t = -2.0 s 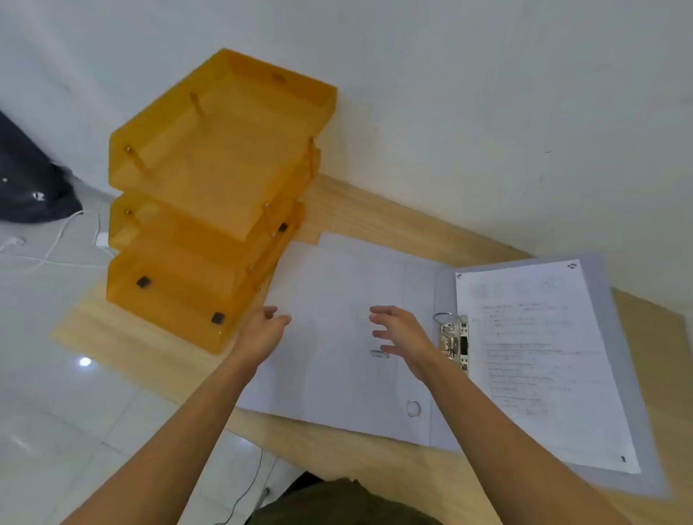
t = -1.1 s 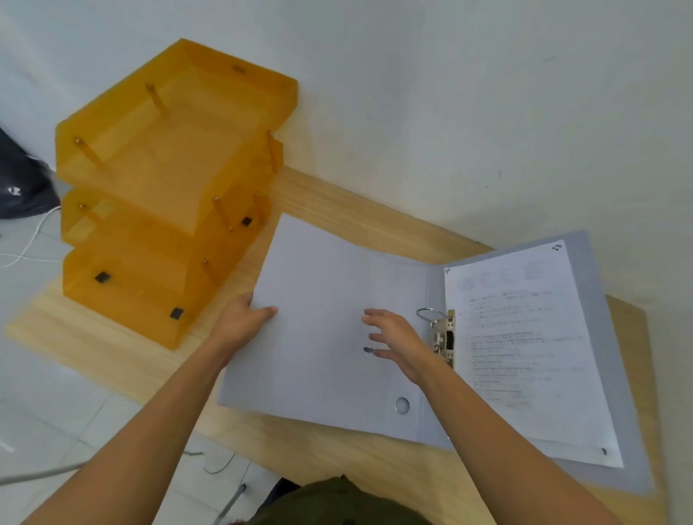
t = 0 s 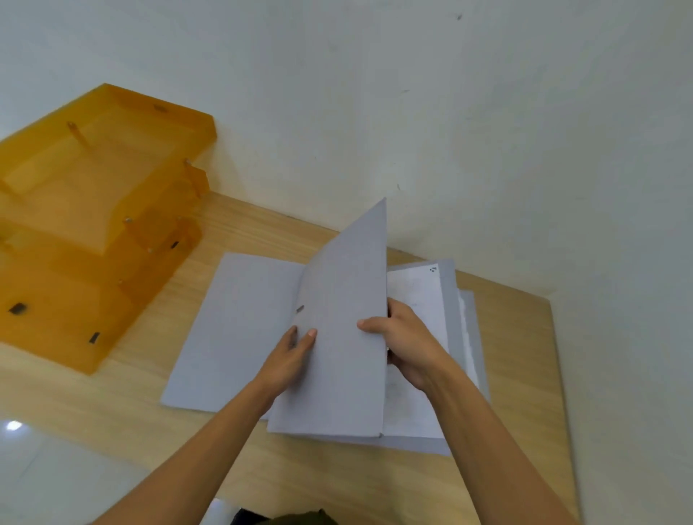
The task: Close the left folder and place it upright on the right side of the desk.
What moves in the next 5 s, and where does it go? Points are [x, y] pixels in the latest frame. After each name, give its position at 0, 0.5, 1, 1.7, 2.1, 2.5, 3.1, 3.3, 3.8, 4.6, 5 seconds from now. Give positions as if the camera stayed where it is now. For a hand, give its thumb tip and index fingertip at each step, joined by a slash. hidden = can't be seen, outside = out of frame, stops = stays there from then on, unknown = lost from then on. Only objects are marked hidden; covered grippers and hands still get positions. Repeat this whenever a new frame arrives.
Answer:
grey lever arch folder: [357, 341] [272, 332] [275, 344] [276, 322] [285, 279] [405, 260] [577, 360] [578, 358] [581, 353] [599, 334] [607, 331]
left hand: [313, 326]/[295, 322] [224, 333]/[210, 334] [227, 316]/[229, 330] [215, 273]/[257, 294] [254, 254]/[282, 262] [370, 328]/[358, 230] [576, 440]/[564, 343] [574, 436]/[565, 360] [575, 445]/[553, 379] [582, 418]/[570, 350] [581, 417]/[575, 360]
right hand: [361, 323]/[352, 302] [320, 323]/[324, 308] [265, 355]/[301, 329] [238, 299]/[280, 292] [237, 284]/[279, 241] [350, 284]/[368, 251] [561, 438]/[576, 398] [580, 438]/[601, 401] [586, 429]/[605, 406] [601, 414]/[602, 406] [602, 424]/[607, 415]

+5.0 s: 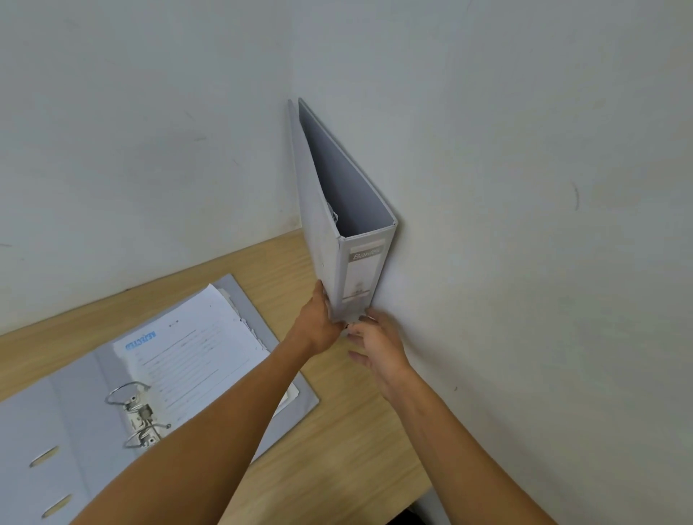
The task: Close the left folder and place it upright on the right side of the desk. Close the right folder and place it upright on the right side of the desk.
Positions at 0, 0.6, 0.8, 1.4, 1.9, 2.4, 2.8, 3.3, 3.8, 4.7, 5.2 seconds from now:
grey lever arch folder: [344, 227] [362, 225] stops
grey lever arch folder: [119, 422] [119, 422] [119, 422] [119, 422] [83, 459] [125, 421] [156, 401] [184, 389] [185, 397] [185, 382] [207, 312]
left hand: [349, 324]/[323, 278] [141, 433]/[145, 414] outside/[23, 518] outside outside outside [42, 483]/[46, 456] [91, 496]/[72, 488] [119, 509]/[92, 471] [115, 394]/[167, 380] [233, 380]/[223, 334]
right hand: [349, 327]/[357, 310] [216, 413]/[207, 410] [134, 481]/[128, 473] outside outside outside [53, 475]/[52, 452] [198, 421]/[221, 365] [199, 471]/[213, 405] [122, 427]/[174, 363] [238, 388]/[217, 312]

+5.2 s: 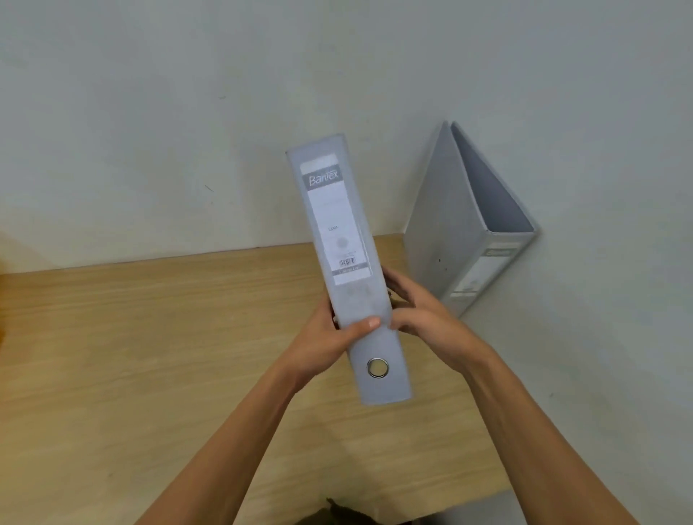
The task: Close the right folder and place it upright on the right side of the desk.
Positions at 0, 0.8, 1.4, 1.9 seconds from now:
grey lever arch folder: [349, 271] [421, 261] [426, 230] [428, 233]
left hand: [378, 321]/[366, 288] [412, 343]/[389, 287] [415, 314]/[394, 269] [399, 310]/[385, 281]
right hand: [385, 326]/[371, 268] [429, 332]/[435, 321] [429, 306]/[428, 306] [424, 314]/[423, 308]

